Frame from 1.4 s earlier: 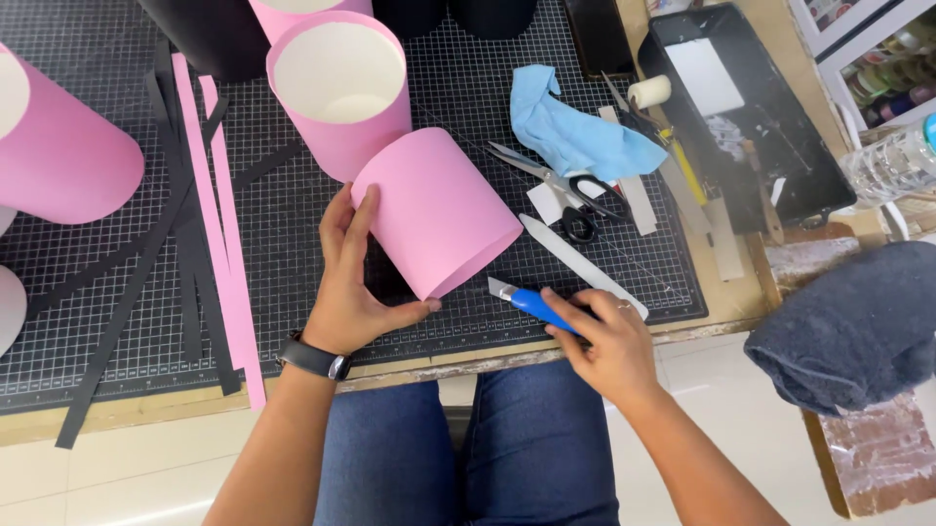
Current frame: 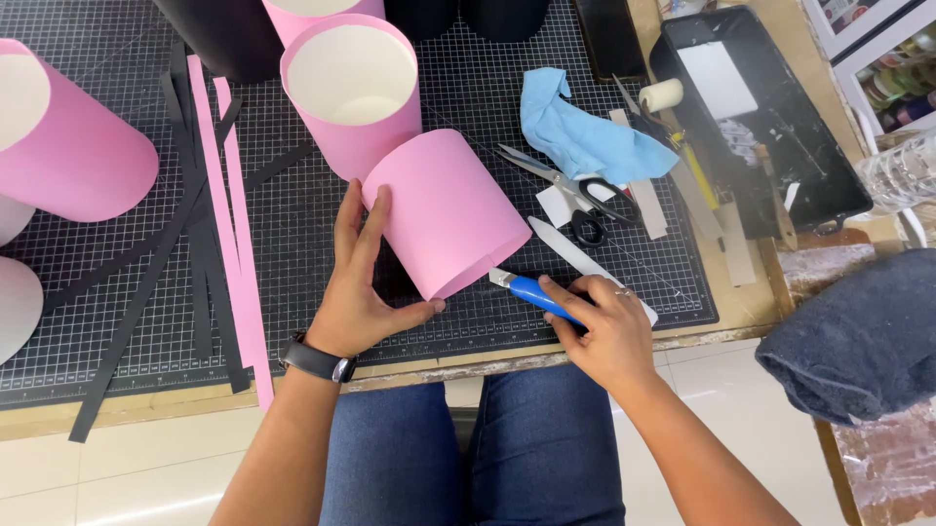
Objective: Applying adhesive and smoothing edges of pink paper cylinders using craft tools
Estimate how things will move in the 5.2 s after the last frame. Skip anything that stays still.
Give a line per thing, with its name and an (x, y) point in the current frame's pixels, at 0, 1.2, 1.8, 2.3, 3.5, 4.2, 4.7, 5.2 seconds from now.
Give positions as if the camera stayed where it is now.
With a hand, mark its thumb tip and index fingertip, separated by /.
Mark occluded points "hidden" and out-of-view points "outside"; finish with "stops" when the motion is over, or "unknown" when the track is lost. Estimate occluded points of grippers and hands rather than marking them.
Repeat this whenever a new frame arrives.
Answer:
pink paper cylinder: (446, 212) (426, 213) (416, 219) stops
blue utility knife: (548, 298) (621, 256) (636, 244) stops
wooden-handled glue brush: (777, 203) (777, 203) (777, 203) (788, 212) (781, 140) (494, 299) (506, 291) (510, 292)
left hand: (438, 309)/(386, 191) (471, 287)/(460, 267) (464, 282)/(448, 274) (441, 286)/(434, 279) (430, 285)/(431, 280) (433, 287)/(431, 285) (430, 289)/(430, 287) (436, 296)/(436, 290)
right hand: (554, 314)/(542, 284) (623, 284)/(635, 248) (664, 222)/(688, 203) (793, 209)/(802, 214) (802, 113)/(791, 128) (507, 297)/(497, 294) (526, 285)/(513, 290) (528, 284)/(516, 289)

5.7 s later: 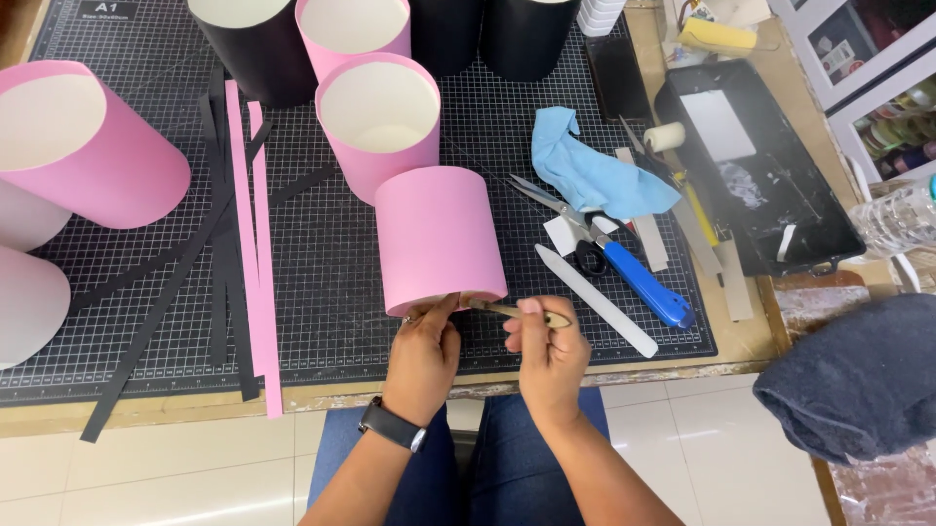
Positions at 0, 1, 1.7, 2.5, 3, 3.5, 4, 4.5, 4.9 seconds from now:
wooden-handled glue brush: (518, 311) (521, 310) (526, 309) (637, 332) (769, 255) (760, 246) stops
left hand: (446, 326)/(456, 295) (446, 329)/(464, 292) (446, 330)/(464, 293) (441, 332)/(458, 294) (448, 314)/(461, 287) (451, 302)/(461, 287) (459, 295)/(468, 286) stops
right hand: (533, 304)/(519, 308) (538, 305)/(525, 306) (543, 303)/(529, 305) (681, 343)/(685, 348) (740, 251)/(791, 225) (504, 295)/(515, 247) (506, 290)/(506, 258) stops

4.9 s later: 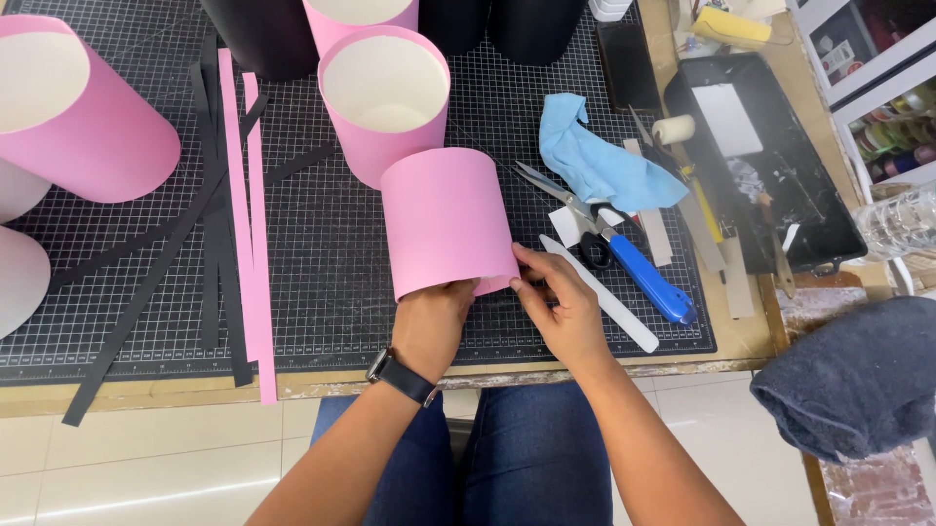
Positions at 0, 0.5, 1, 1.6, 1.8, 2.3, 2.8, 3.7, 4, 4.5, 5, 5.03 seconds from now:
pink paper cylinder: (449, 222) (450, 222) (450, 223) (455, 222) (455, 223) (461, 219) (440, 219) (441, 225) (442, 227) (435, 235) stops
light blue cloth: (603, 162) (603, 162) (603, 162) (603, 162) (603, 162) (644, 130) (531, 263) (525, 274) (620, 141) (598, 127) stops
white bone folder: (601, 294) (601, 294) (601, 294) (601, 294) (601, 294) (601, 294) (601, 294) (601, 294) (601, 294) (596, 285) (480, 337) (481, 333)
left hand: (470, 288)/(474, 278) (468, 295)/(477, 289) (470, 295)/(480, 291) (486, 324)/(508, 302) (464, 273)/(445, 188) (479, 290)/(466, 172) (490, 271)/(455, 169) (492, 272)/(456, 167) (493, 277)/(453, 167) (473, 297)/(436, 183) (467, 305)/(427, 189) (467, 306)/(426, 190)
right hand: (517, 282)/(517, 249) (518, 282)/(518, 249) (519, 282)/(521, 248) (524, 283)/(529, 247) (577, 240)/(587, 213) (714, 137)/(717, 143) (458, 310)/(450, 298) (519, 287)/(501, 270) (671, 142)/(694, 98) (601, 287)/(606, 286) (489, 346)/(480, 334) (493, 341)/(488, 332)

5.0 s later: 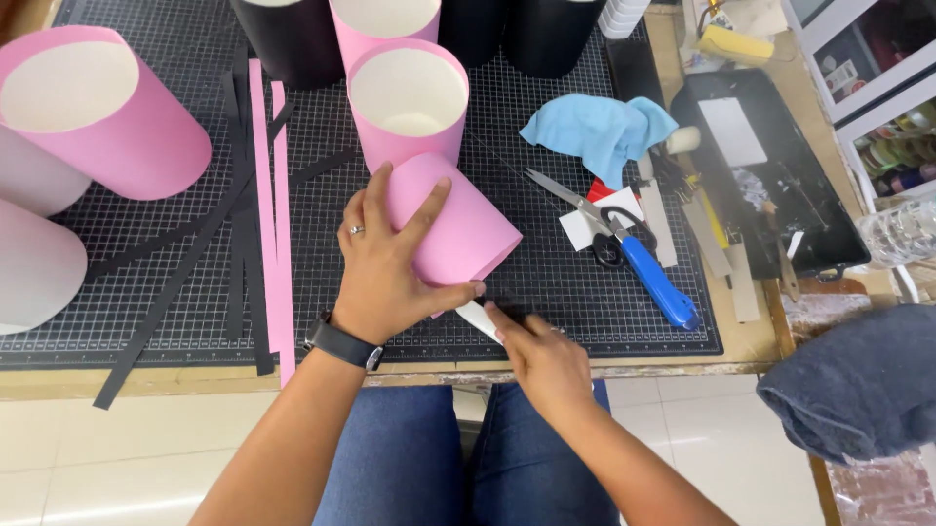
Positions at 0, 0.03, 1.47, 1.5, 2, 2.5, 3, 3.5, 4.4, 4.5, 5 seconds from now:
pink paper cylinder: (448, 228) (447, 225) (458, 227) (457, 226) (466, 220) (468, 220) (469, 217) (472, 215) stops
white bone folder: (491, 326) (492, 322) (495, 323) (498, 319) (497, 315) (511, 306) (525, 290) (522, 296) (519, 297) (547, 278) (554, 284)
left hand: (481, 294)/(446, 183) (480, 294)/(445, 184) (485, 292)/(454, 184) (486, 292)/(454, 185) (501, 279)/(467, 173) (507, 272)/(474, 169) (510, 268)/(475, 164) (507, 268)/(474, 165) (518, 261)/(484, 158) stops
right hand: (499, 338)/(490, 327) (503, 333)/(497, 325) (514, 333)/(499, 310) (514, 333)/(498, 313) (510, 334)/(497, 312) (517, 330)/(507, 308) (527, 308)/(524, 303) (526, 317)/(527, 313) (528, 317)/(528, 317) (552, 301)/(545, 291) (557, 314)/(552, 291)

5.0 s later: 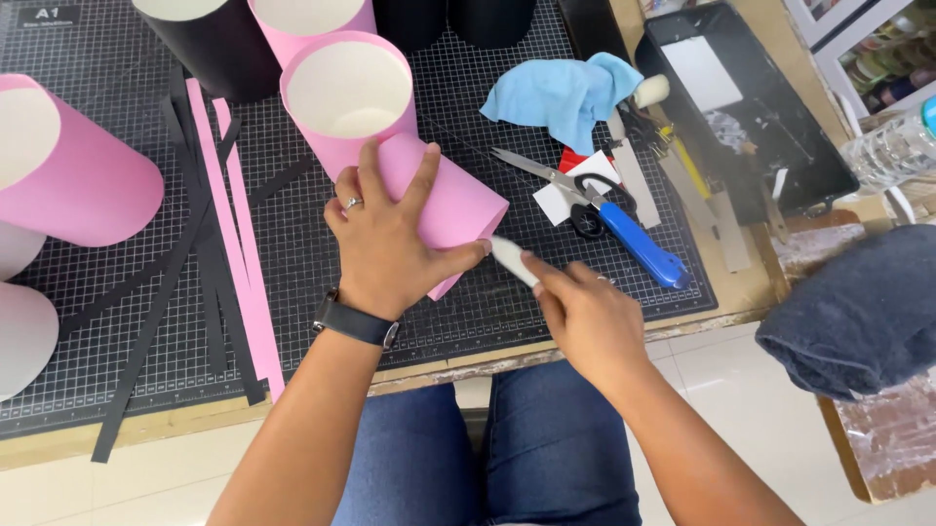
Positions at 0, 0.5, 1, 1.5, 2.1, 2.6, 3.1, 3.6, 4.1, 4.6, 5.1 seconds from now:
pink paper cylinder: (434, 209) (434, 210) (433, 212) (433, 210) (433, 211) (433, 212) (433, 211) (434, 211) (422, 218) stops
white bone folder: (525, 270) (547, 318) (515, 303) (504, 281) (489, 290) (500, 285) (500, 285) (486, 298) stops
left hand: (486, 250)/(434, 149) (483, 252)/(432, 150) (483, 253)/(431, 152) (481, 257)/(430, 153) (481, 258)/(430, 153) (479, 257)/(430, 154) (479, 259)/(430, 155) (478, 264)/(430, 157) (458, 287)/(404, 180) stops
right hand: (536, 298)/(529, 275) (551, 343)/(543, 303) (533, 324)/(514, 301) (517, 302)/(516, 297) (512, 311)/(491, 292) (516, 305)/(505, 291) (510, 308)/(503, 296) (502, 315)/(479, 293) (505, 314)/(484, 296) (503, 320)/(492, 306) (502, 325)/(486, 305)

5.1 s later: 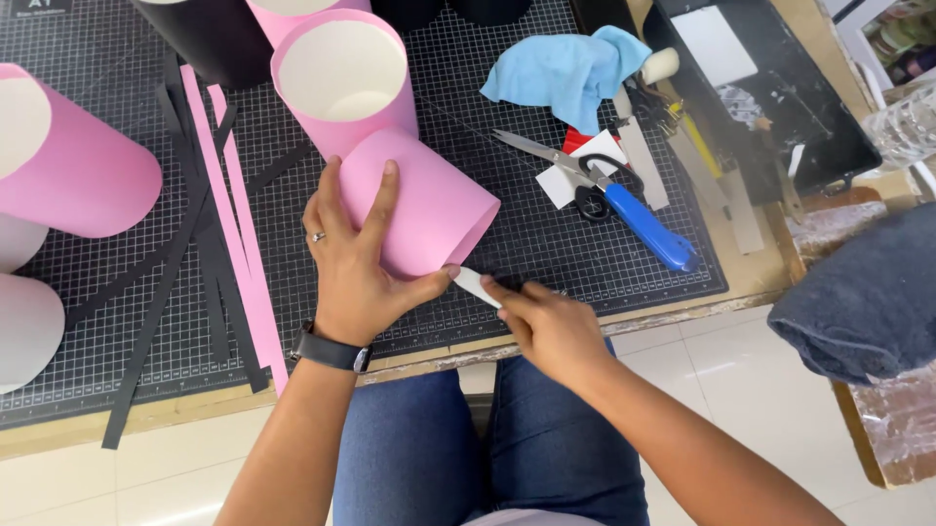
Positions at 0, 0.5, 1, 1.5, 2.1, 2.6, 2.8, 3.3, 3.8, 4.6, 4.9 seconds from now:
pink paper cylinder: (417, 205) (416, 209) (401, 219) (392, 219) (417, 228) (414, 231) (397, 250) (400, 250) (400, 255) (398, 249) (400, 239)
white bone folder: (484, 292) (491, 282) (485, 284) (474, 294) (461, 336) (474, 311) (472, 312) (454, 333) (461, 339) (484, 310) (503, 297)
left hand: (456, 276)/(396, 169) (454, 280)/(391, 173) (437, 299)/(339, 195) (427, 300)/(299, 201) (451, 307)/(328, 213) (445, 320)/(323, 237) (438, 331)/(298, 226) (431, 329)/(348, 224) (432, 332)/(333, 234) (432, 328)/(326, 230) (435, 313)/(336, 211)
right hand: (502, 312)/(486, 293) (513, 300)/(494, 281) (502, 307)/(488, 284) (496, 319)/(476, 290) (477, 364)/(455, 322) (500, 344)/(481, 304) (497, 344)/(476, 306) (480, 365)/(459, 328) (486, 368)/(465, 333) (507, 333)/(485, 299) (520, 319)/(504, 283)

